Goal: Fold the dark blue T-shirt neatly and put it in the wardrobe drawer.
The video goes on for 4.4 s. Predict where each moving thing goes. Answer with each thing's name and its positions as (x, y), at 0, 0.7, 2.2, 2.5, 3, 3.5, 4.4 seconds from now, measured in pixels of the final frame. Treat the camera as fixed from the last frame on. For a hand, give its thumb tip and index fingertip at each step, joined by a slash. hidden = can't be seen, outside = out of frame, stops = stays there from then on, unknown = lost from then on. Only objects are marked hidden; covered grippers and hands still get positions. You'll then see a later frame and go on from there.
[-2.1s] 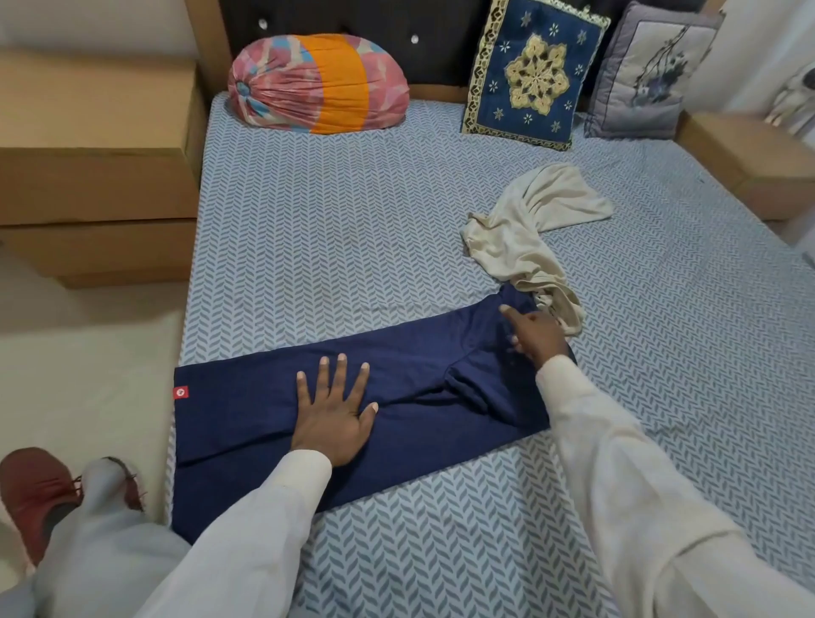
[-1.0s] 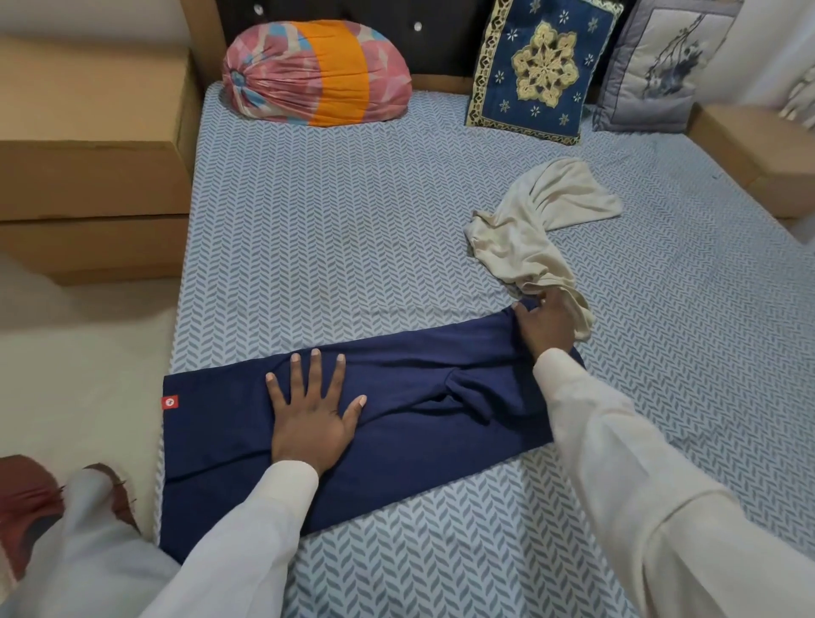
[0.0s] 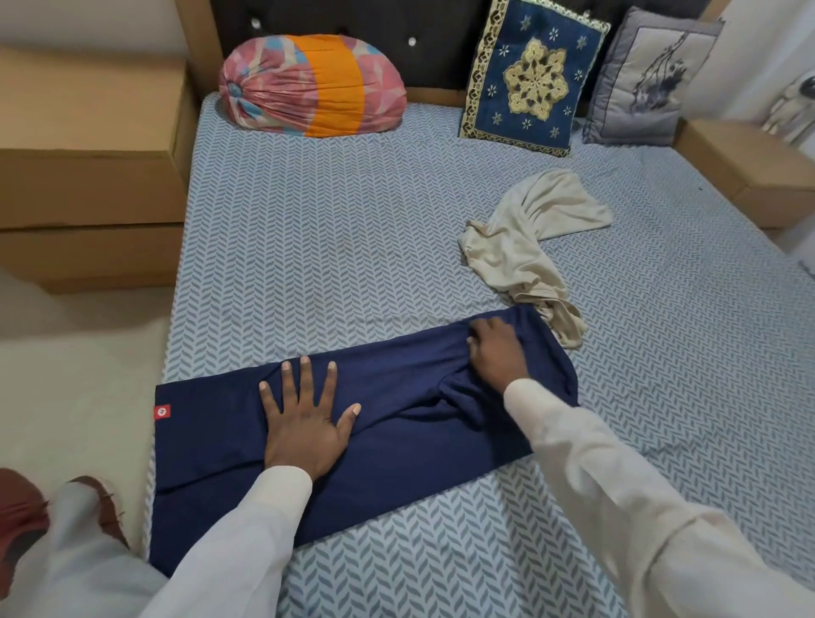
dark blue T-shirt: (372, 423) (371, 419) (380, 423) (378, 423) (380, 417) (410, 422) (413, 411)
left hand: (353, 403)/(325, 362) (355, 401)/(328, 359) (362, 441)/(335, 398) (364, 443)/(335, 394) (363, 441)/(340, 393) (217, 513)/(156, 475) (194, 527)/(173, 518)
right hand: (473, 340)/(476, 334) (515, 305)/(519, 302) (582, 392)/(586, 391) (554, 402)/(563, 400) (578, 383)/(572, 376) (379, 413)/(373, 406) (147, 467)/(178, 416)

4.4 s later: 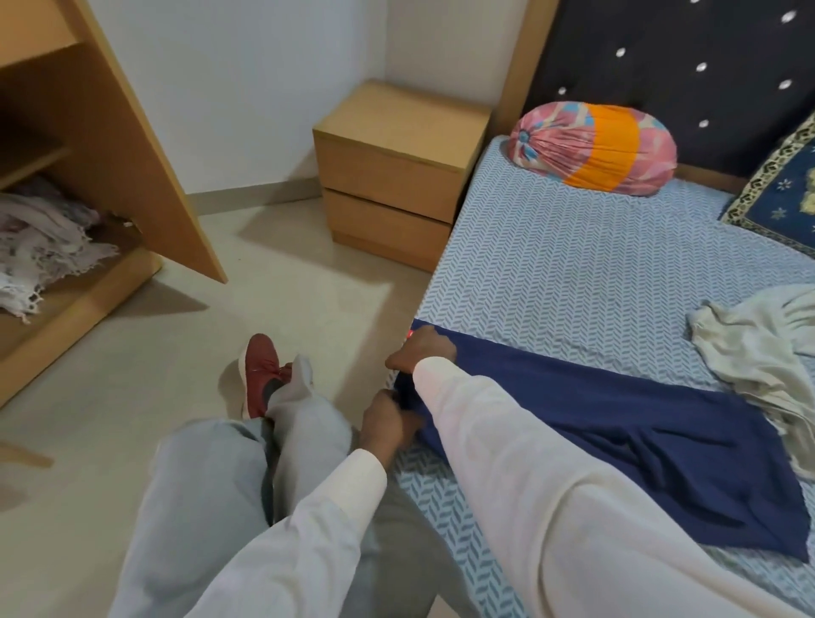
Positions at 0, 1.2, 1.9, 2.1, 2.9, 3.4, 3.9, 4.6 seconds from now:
dark blue T-shirt: (611, 427) (625, 431) (584, 417) (534, 382) (553, 421) (587, 437) stops
left hand: (418, 416)/(403, 405) (457, 448)/(444, 406) (408, 397)/(394, 403) (357, 351)/(344, 353) (494, 463)/(488, 401) (519, 464)/(504, 417) (514, 440)/(490, 408) (488, 443)/(490, 450)
right hand: (401, 364)/(424, 343) (468, 344)/(466, 342) (420, 343)/(424, 302) (387, 295)/(377, 301) (588, 423)/(599, 378) (659, 466)/(661, 419) (667, 508)/(698, 448) (638, 472)/(662, 437)

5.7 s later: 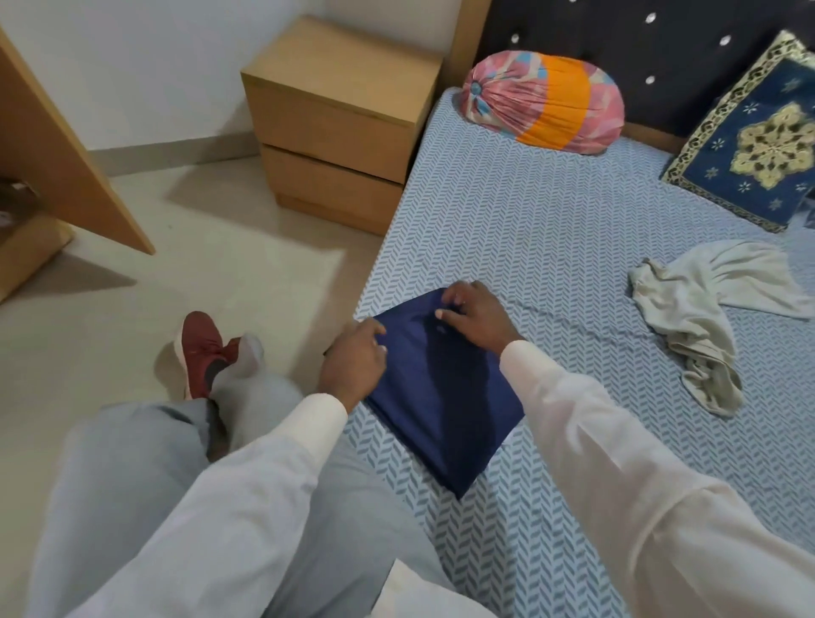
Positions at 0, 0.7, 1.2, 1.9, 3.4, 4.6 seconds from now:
dark blue T-shirt: (433, 380) (437, 375) (438, 371) (524, 392) (480, 417) (479, 412)
left hand: (377, 351)/(381, 337) (493, 486)/(479, 418) (456, 471)/(466, 433) (424, 383)/(457, 367) (409, 416)/(389, 405) (398, 363)/(415, 362)
right hand: (439, 316)/(445, 305) (520, 374)/(528, 365) (550, 386)/(524, 369) (615, 378)/(634, 378) (533, 428)/(557, 432) (581, 424)/(577, 420)

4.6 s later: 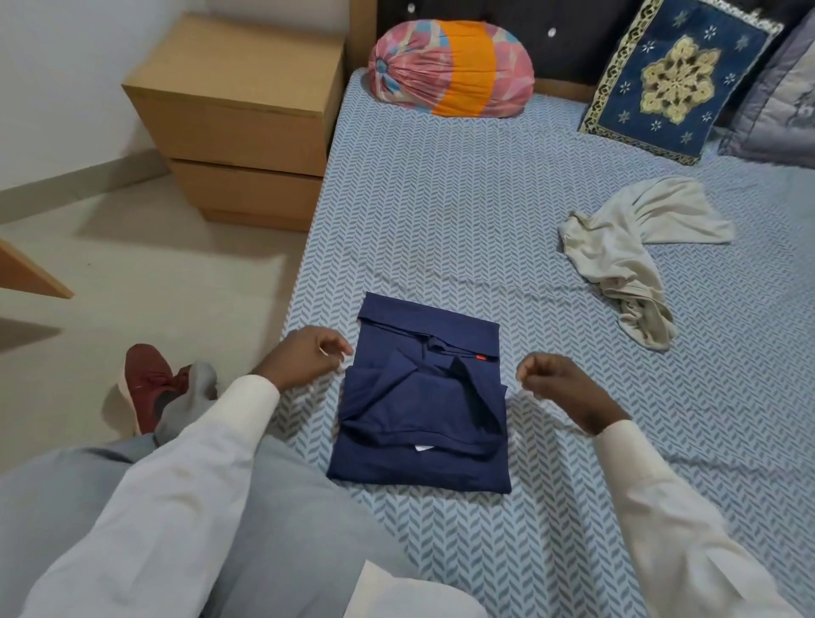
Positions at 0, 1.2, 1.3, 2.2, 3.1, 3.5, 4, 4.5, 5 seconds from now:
left hand: (335, 364)/(350, 360) (376, 318)/(371, 315) (374, 314)/(370, 310) (377, 328)/(378, 306) (328, 420)/(351, 396) (361, 401)/(371, 396) (376, 301)/(378, 316) (377, 317)/(369, 306) (369, 443)/(336, 440)
right hand: (522, 387)/(518, 384) (492, 325)/(496, 324) (489, 326)/(488, 322) (487, 337)/(499, 340) (520, 428)/(499, 411) (502, 412)/(489, 400) (490, 316)/(496, 332) (488, 333)/(495, 327) (484, 457)/(506, 463)

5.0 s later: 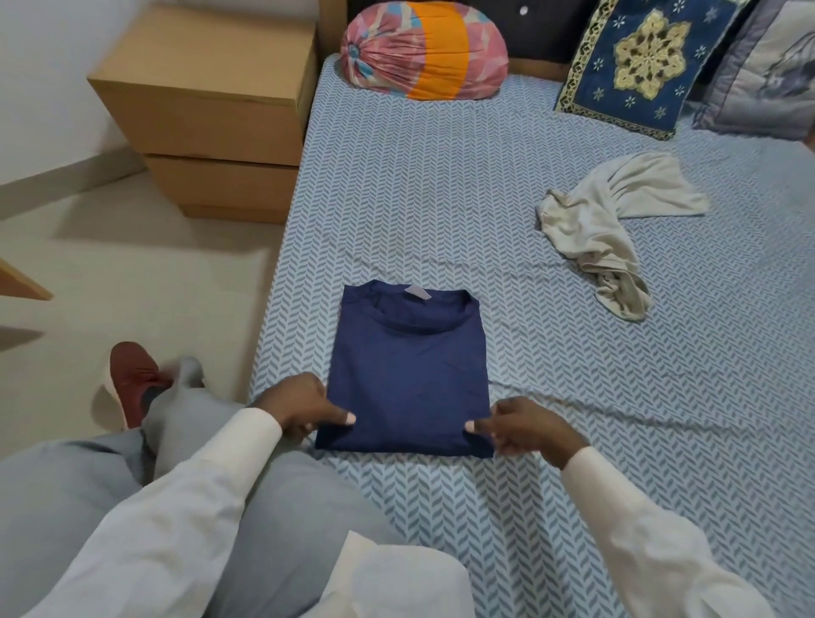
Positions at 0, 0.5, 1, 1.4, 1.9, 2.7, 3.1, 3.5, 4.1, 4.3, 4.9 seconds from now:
dark blue T-shirt: (409, 371) (411, 376) (408, 372) (405, 374) (408, 374) (409, 371) (411, 366) (413, 367) (318, 313) (235, 274) outside
left hand: (353, 422)/(319, 420) (366, 408)/(348, 388) (405, 403)/(389, 393) (361, 365)/(335, 349) (353, 364)/(335, 359) (355, 380)/(342, 358) (370, 350)/(372, 312) (384, 365)/(384, 307) (263, 320)/(266, 259) (165, 284)/(172, 215) outside
right hand: (465, 429)/(488, 434) (474, 420)/(489, 416) (434, 373)/(444, 357) (422, 311)/(431, 278) (401, 319)/(407, 310) (455, 380)/(474, 380) (455, 365)/(458, 321) (453, 367)/(447, 310) (367, 314)/(361, 249) (290, 272)/(280, 195) outside

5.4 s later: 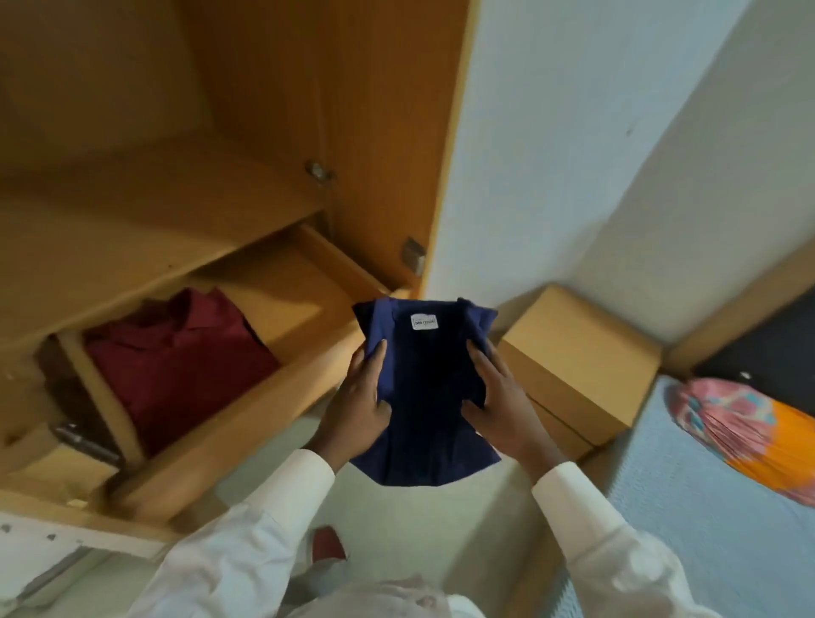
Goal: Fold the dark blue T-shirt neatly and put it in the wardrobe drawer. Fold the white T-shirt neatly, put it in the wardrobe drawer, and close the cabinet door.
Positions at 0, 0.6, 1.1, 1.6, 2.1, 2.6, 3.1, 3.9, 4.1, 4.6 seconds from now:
dark blue T-shirt: (425, 392) (271, 256) (298, 308) (296, 305) (292, 304) (291, 303) (291, 303) hidden hidden hidden
left hand: (380, 401)/(379, 336) (253, 283)/(220, 242) (274, 317)/(246, 297) (288, 339)/(291, 325) (279, 335)/(269, 322) (340, 374)/(333, 343) (423, 578)/(426, 553) (476, 590)/(481, 581) outside outside
right hand: (467, 403)/(470, 341) (316, 257)/(292, 208) (322, 283)/(313, 258) (334, 311)/(340, 308) (303, 281)/(299, 275) (380, 354)/(371, 339) (476, 587)/(466, 569) outside/(505, 605) outside outside

